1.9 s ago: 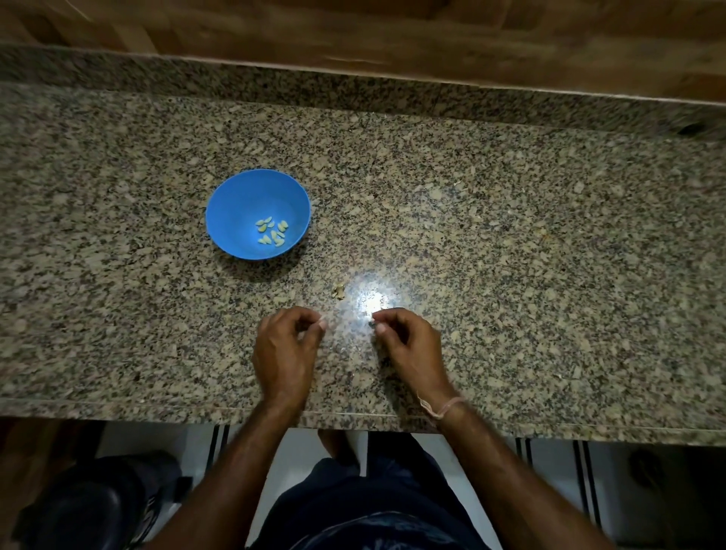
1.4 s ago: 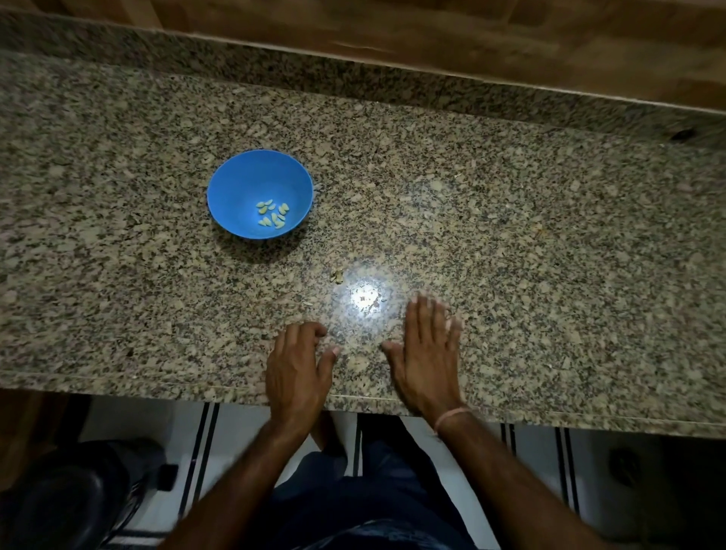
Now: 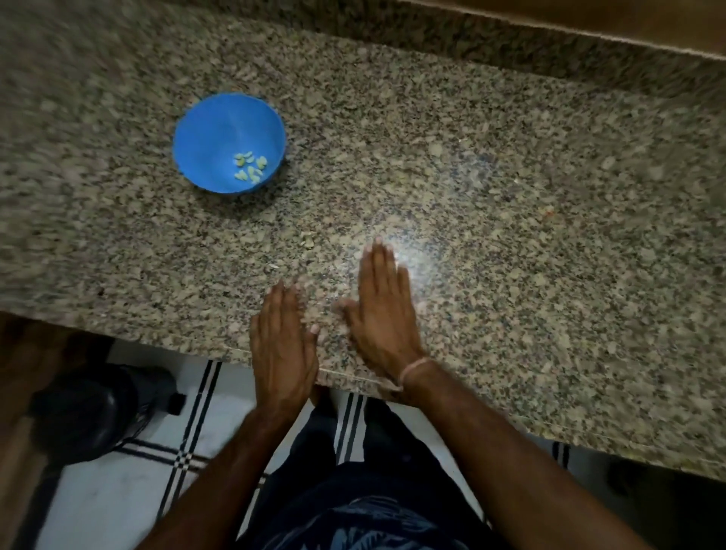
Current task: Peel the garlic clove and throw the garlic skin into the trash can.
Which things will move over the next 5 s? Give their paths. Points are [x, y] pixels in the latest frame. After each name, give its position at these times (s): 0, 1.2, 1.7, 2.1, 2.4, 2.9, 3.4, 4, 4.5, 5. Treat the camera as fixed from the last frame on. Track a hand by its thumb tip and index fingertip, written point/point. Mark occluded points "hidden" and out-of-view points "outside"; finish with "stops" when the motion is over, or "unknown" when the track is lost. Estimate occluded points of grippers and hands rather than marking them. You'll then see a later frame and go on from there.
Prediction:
bunch of garlic skins: hidden hidden hidden [303, 323] [276, 322] [303, 312] [268, 328] [262, 340] [261, 343] [182, 385]
left hand: [305, 323]/[287, 288] [299, 335]/[267, 306] [314, 334]/[293, 302] [283, 334]/[265, 311] [265, 319]/[268, 307] [268, 295]/[285, 304] [237, 297]/[244, 318] [235, 307]/[244, 328] [236, 309]/[243, 330] [157, 347]/[151, 381]
right hand: [340, 296]/[373, 252] [311, 304]/[299, 264] [332, 327]/[334, 275] [313, 317]/[292, 284] [313, 311]/[312, 308] [312, 311]/[295, 310] [352, 319]/[359, 271] [314, 316]/[299, 275] [299, 309]/[292, 301] [221, 343]/[213, 352]

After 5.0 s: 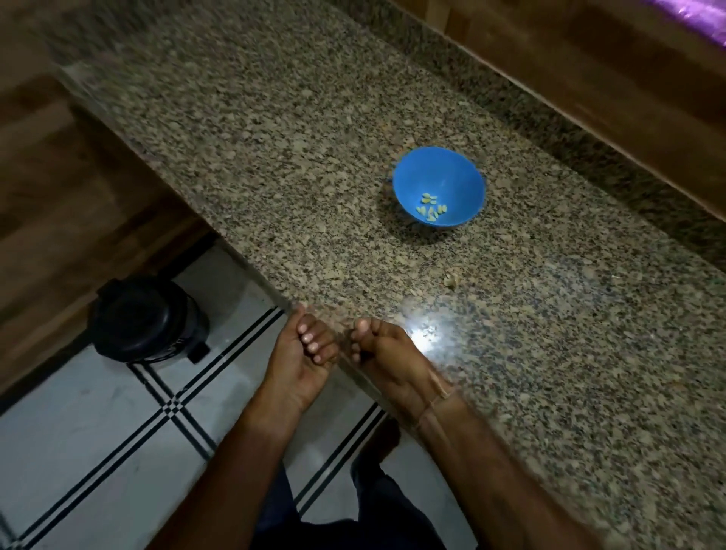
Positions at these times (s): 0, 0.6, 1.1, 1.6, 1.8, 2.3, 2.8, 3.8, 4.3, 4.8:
bunch of garlic skins: [311, 347] outside outside [127, 331] hidden hidden hidden hidden hidden hidden
left hand: [306, 305]/[304, 331] outside outside [89, 331]/[120, 322] [92, 334]/[126, 323] [87, 304]/[109, 301] [18, 288]/[37, 290] [369, 301]/[368, 279] [404, 297]/[409, 297] [429, 197]/[434, 187]
right hand: [354, 331]/[354, 335] [61, 332]/[42, 331] [20, 317]/[7, 317] [131, 311]/[134, 314] [136, 304]/[142, 305] [102, 303]/[122, 304] [67, 297]/[75, 293] [403, 314]/[417, 296] [430, 310]/[474, 289] [430, 309]/[478, 286]

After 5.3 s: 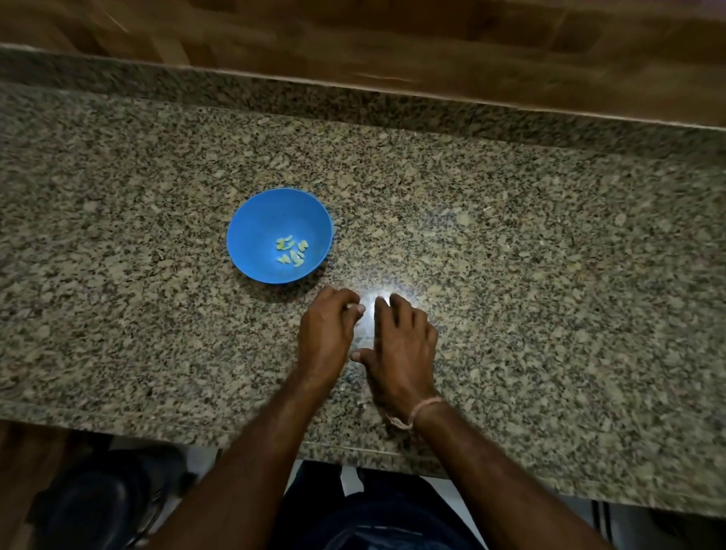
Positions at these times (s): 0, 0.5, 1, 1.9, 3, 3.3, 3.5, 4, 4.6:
partial garlic bulb: [342, 315] [337, 314] [348, 317] [353, 321] [352, 325] [356, 322] [357, 317] [361, 318] [355, 322]
left hand: [358, 306]/[358, 302] [333, 315]/[341, 304] [347, 320]/[354, 307] [357, 321]/[358, 317] [354, 327]/[358, 315] [359, 322]/[361, 313] [360, 312]/[363, 315] [363, 321]/[363, 319] [356, 317]/[359, 323]
right hand: [352, 348]/[381, 299] [368, 323]/[363, 301] [358, 326]/[357, 319] [358, 331]/[359, 324] [357, 332]/[360, 324] [362, 326]/[365, 325] [367, 318]/[365, 323] [367, 318]/[366, 324] [361, 323]/[362, 328]

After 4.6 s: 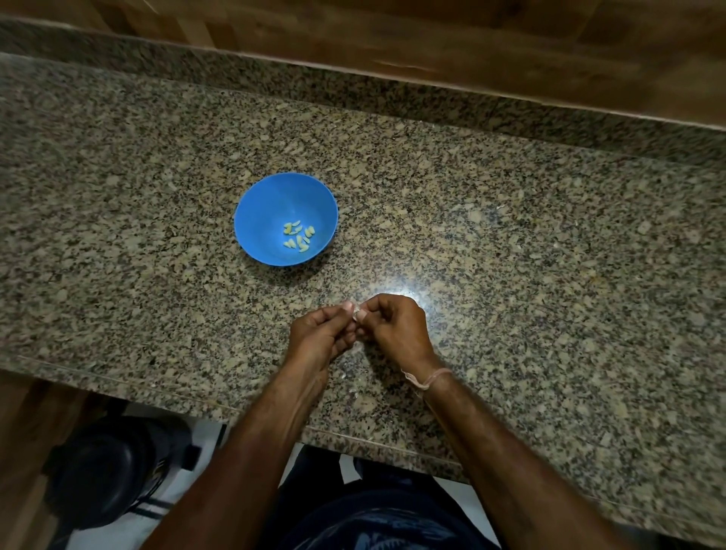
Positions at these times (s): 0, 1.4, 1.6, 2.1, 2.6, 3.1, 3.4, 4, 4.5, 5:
partial garlic bulb: [355, 311] [349, 315] [344, 310] [347, 302] [336, 299] hidden hidden hidden hidden [348, 305]
garlic clove with skin: hidden hidden hidden [354, 303] [365, 308] [363, 309] [373, 307] [362, 308] [382, 315] [365, 351]
left hand: [354, 305]/[356, 311] [348, 308]/[345, 317] [344, 304]/[340, 313] [344, 298]/[341, 303] [342, 298]/[341, 291] [350, 307]/[354, 304] [356, 311]/[361, 284] [349, 304]/[353, 302] [349, 318]/[355, 311] [359, 346]/[360, 352]
right hand: [359, 311]/[360, 317] [349, 319]/[353, 322] [342, 315]/[347, 320] [349, 305]/[347, 304] [372, 307]/[366, 306] [366, 310]/[367, 305] [374, 308]/[375, 304] [359, 306]/[360, 302] [386, 319]/[382, 321] [368, 351]/[368, 352]

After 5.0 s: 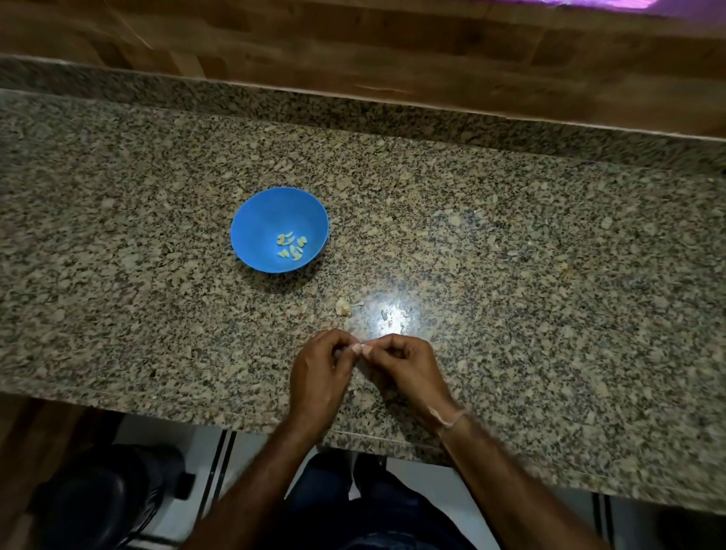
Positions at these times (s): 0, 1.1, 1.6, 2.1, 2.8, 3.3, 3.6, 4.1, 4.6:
garlic clove with skin: [361, 348] [350, 384] [350, 361] [343, 361] [346, 354] [349, 352] [348, 347] [345, 348] [352, 354]
left hand: [355, 345]/[356, 350] [344, 377]/[342, 362] [346, 356]/[345, 362] [335, 349]/[336, 354] [344, 347]/[339, 366] [343, 344]/[342, 352] [339, 336]/[339, 347] [340, 334]/[336, 347] [345, 349]/[347, 367]
right hand: [364, 348]/[364, 350] [367, 371]/[371, 382] [351, 360]/[353, 365] [346, 359]/[339, 364] [356, 348]/[363, 367] [356, 347]/[350, 360] [351, 343]/[344, 362] [350, 347]/[348, 354] [358, 350]/[356, 356]

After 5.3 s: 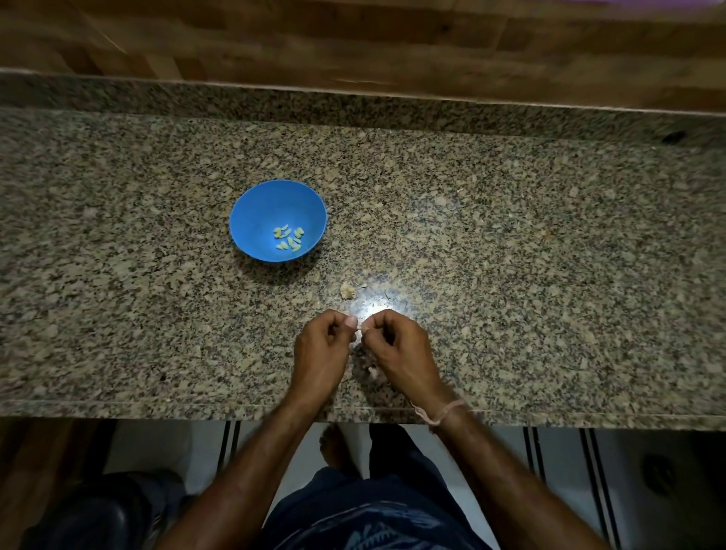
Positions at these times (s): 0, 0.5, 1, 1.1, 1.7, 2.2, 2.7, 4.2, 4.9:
garlic clove with skin: [358, 327] [352, 326] [357, 319] [360, 317] [360, 316] [365, 323] [361, 322] [376, 328] [373, 325]
left hand: [352, 315]/[352, 335] [348, 313]/[353, 326] [350, 310]/[348, 330] [352, 307]/[349, 324] [352, 311]/[361, 332] [356, 321]/[360, 326] [355, 317]/[363, 326] [372, 323]/[370, 327] [369, 323]/[367, 340]
right hand: [365, 327]/[364, 334] [358, 321]/[356, 328] [359, 315]/[361, 327] [362, 312]/[366, 333] [366, 309]/[370, 326] [369, 320]/[371, 330] [368, 322]/[365, 318] [379, 322]/[378, 332] [376, 315]/[380, 334]

